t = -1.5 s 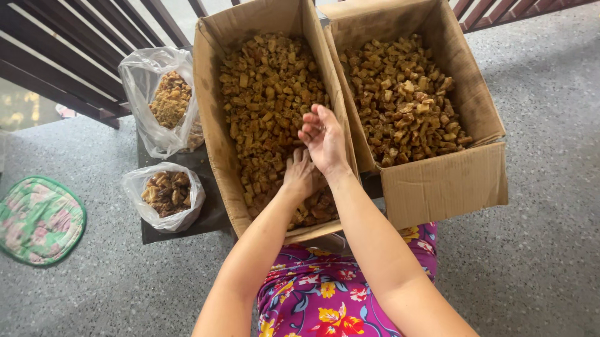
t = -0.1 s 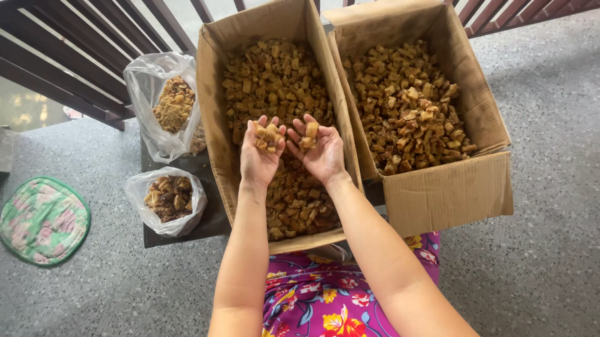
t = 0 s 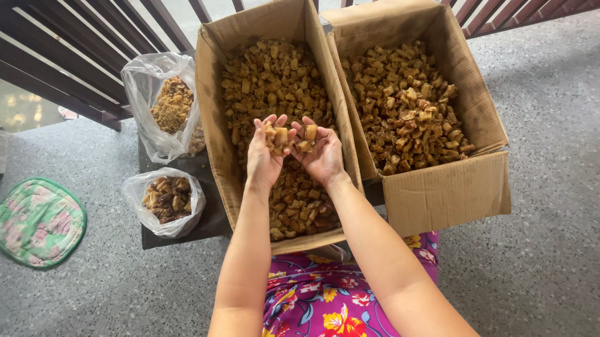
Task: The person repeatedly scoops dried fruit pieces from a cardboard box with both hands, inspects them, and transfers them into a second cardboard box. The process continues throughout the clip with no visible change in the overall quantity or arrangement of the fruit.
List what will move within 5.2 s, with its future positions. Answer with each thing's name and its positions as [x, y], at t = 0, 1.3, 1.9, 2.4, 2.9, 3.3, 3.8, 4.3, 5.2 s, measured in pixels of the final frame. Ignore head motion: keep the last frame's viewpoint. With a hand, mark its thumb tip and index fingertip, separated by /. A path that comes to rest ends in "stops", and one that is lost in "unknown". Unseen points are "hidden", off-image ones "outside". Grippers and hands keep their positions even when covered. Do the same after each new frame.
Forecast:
handful of golden-brown dried fruit pieces: [291, 138] [305, 140] [298, 141] [297, 143] [300, 139] [292, 150] [301, 149] [302, 149] [407, 127]
left hand: [252, 122]/[273, 115] [296, 141]/[292, 134] [284, 132]/[287, 128] [287, 136]/[289, 128] [270, 126]/[276, 124] [265, 126]/[293, 118] [256, 128]/[283, 110] [226, 127]/[247, 116] [286, 165]/[258, 144]
right hand: [319, 129]/[305, 117] [323, 130]/[306, 126] [317, 120]/[297, 124] [306, 134]/[297, 121] [311, 132]/[297, 120] [321, 123]/[292, 130] [324, 124]/[292, 127] [315, 124]/[298, 130] [426, 94]/[427, 98]

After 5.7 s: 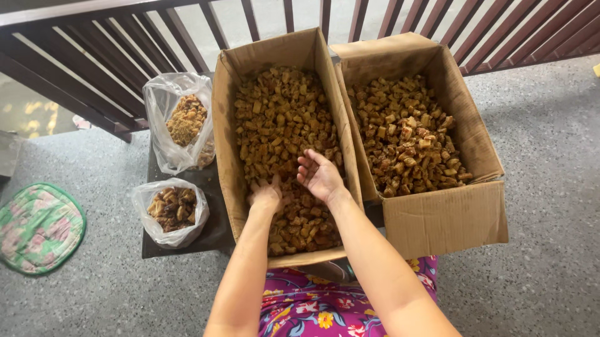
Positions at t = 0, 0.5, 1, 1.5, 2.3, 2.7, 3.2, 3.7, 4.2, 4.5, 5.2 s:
handful of golden-brown dried fruit pieces: hidden [306, 172] [325, 159] [324, 164] [319, 163] [318, 162] [311, 163] [311, 166] [395, 125] [426, 130] hidden
left hand: [288, 200]/[275, 177] [303, 175]/[312, 164] [289, 197]/[299, 181] [277, 176]/[281, 161] [287, 244]/[280, 202] [278, 213]/[280, 199] [290, 149]/[302, 129] [277, 126]/[284, 118] [330, 214]/[326, 192] [317, 247]/[327, 224] [298, 169]/[285, 148]
right hand: [310, 150]/[306, 152] [321, 150]/[298, 153] [343, 145]/[327, 143] [339, 140]/[320, 139] [334, 138]/[313, 139] [328, 149]/[312, 134] [330, 145]/[309, 138] [326, 141]/[305, 142] [416, 109]/[404, 112] [452, 113]/[461, 110] [318, 153]/[307, 157]

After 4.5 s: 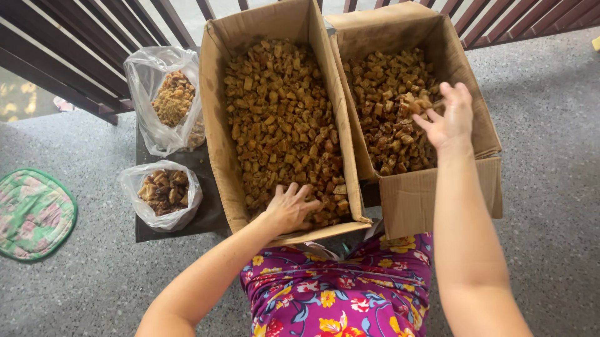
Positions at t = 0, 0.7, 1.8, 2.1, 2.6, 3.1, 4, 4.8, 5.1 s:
handful of golden-brown dried fruit pieces: hidden hidden [296, 149] [301, 143] [304, 145] [299, 149] [299, 144] [318, 139] [309, 146]
left hand: [308, 227]/[318, 204] [286, 147]/[272, 126] [292, 126]/[289, 134] [285, 122]/[291, 115] [291, 133]/[293, 123] [291, 136]/[293, 129] [295, 135]/[298, 125] [306, 176]/[305, 156] [276, 135]/[272, 133]
right hand: [446, 86]/[455, 83] [307, 131]/[296, 136] [323, 119]/[292, 120] [320, 121]/[295, 117] [319, 125]/[288, 125] [309, 124]/[295, 133] [313, 113]/[292, 125] [341, 117]/[322, 114] [335, 122]/[308, 115]

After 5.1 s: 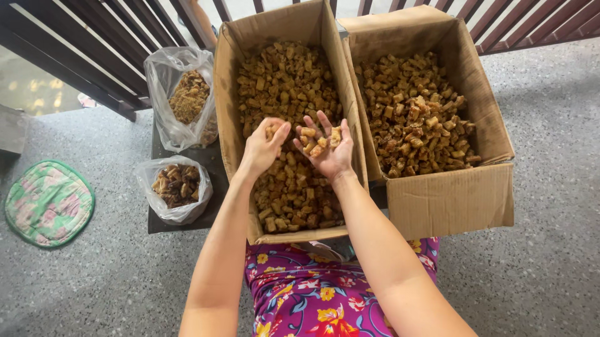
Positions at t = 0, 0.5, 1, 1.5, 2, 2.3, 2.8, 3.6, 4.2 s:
left hand: [288, 129]/[284, 128] [273, 113]/[274, 102] [289, 121]/[293, 113] [289, 118]/[301, 110] [303, 144]/[297, 125] [296, 131]/[299, 129] [280, 117]/[283, 116] [293, 131]/[292, 123] [314, 187]/[300, 160]
right hand: [346, 119]/[319, 111] [339, 120]/[311, 113] [339, 122]/[309, 115] [334, 120]/[299, 117] [344, 123]/[315, 118] [345, 122]/[317, 117] [349, 108]/[323, 107] [399, 81]/[399, 74] [327, 132]/[326, 130]

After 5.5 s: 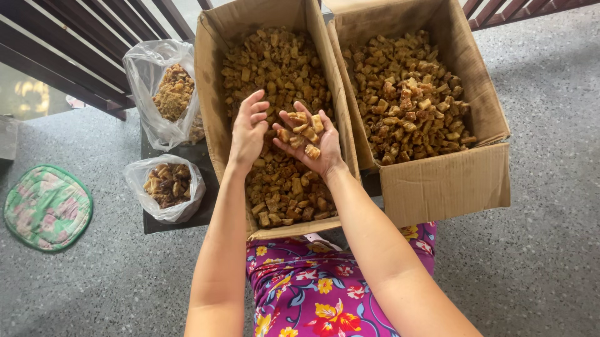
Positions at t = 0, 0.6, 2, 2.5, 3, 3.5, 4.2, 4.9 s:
handful of golden-brown dried fruit pieces: [303, 132] [312, 130] [343, 116] hidden hidden hidden hidden hidden
handful of golden-brown dried fruit pieces: hidden hidden hidden hidden hidden hidden [280, 167] [289, 144]
left hand: [264, 124]/[262, 90] [286, 185]/[299, 168] [254, 132]/[254, 122] [257, 134]/[257, 123] [302, 229]/[276, 186] [296, 227]/[280, 193] [281, 180]/[286, 163] [257, 110]/[270, 103]
right hand: [322, 112]/[297, 103] [337, 111]/[311, 103] [361, 89]/[347, 91] [425, 57]/[428, 55] [310, 120]/[308, 116] [312, 131]/[310, 129] [311, 126]/[305, 128] [304, 119]/[277, 122]

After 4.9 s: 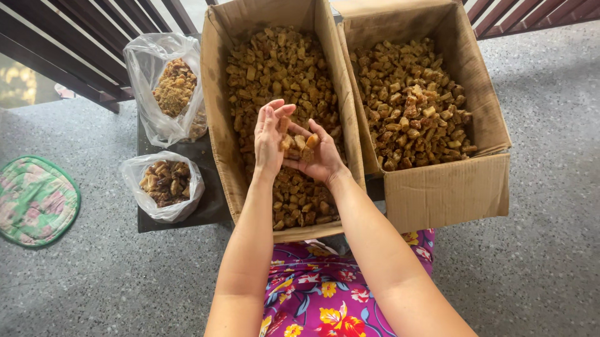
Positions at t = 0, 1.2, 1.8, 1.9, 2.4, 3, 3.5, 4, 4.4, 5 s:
handful of golden-brown dried fruit pieces: [297, 144] [323, 130] [314, 137] [308, 139] [307, 140] [307, 144] [307, 145] [308, 144] [383, 95] hidden
left hand: [267, 109]/[281, 102] [300, 134]/[301, 109] [279, 122]/[280, 123] [285, 109]/[290, 110] [257, 109]/[269, 101] [269, 115]/[268, 102] [272, 112]/[275, 101] [251, 111]/[255, 106] [247, 108]/[250, 105] [253, 101]/[256, 98]
right hand: [313, 120]/[285, 121] [345, 118]/[323, 113] [337, 116]/[311, 109] [333, 118]/[304, 112] [328, 119]/[299, 117] [327, 118]/[303, 118] [323, 119]/[301, 120] [321, 117]/[301, 123] [410, 78]/[391, 77] [405, 126]/[438, 96]

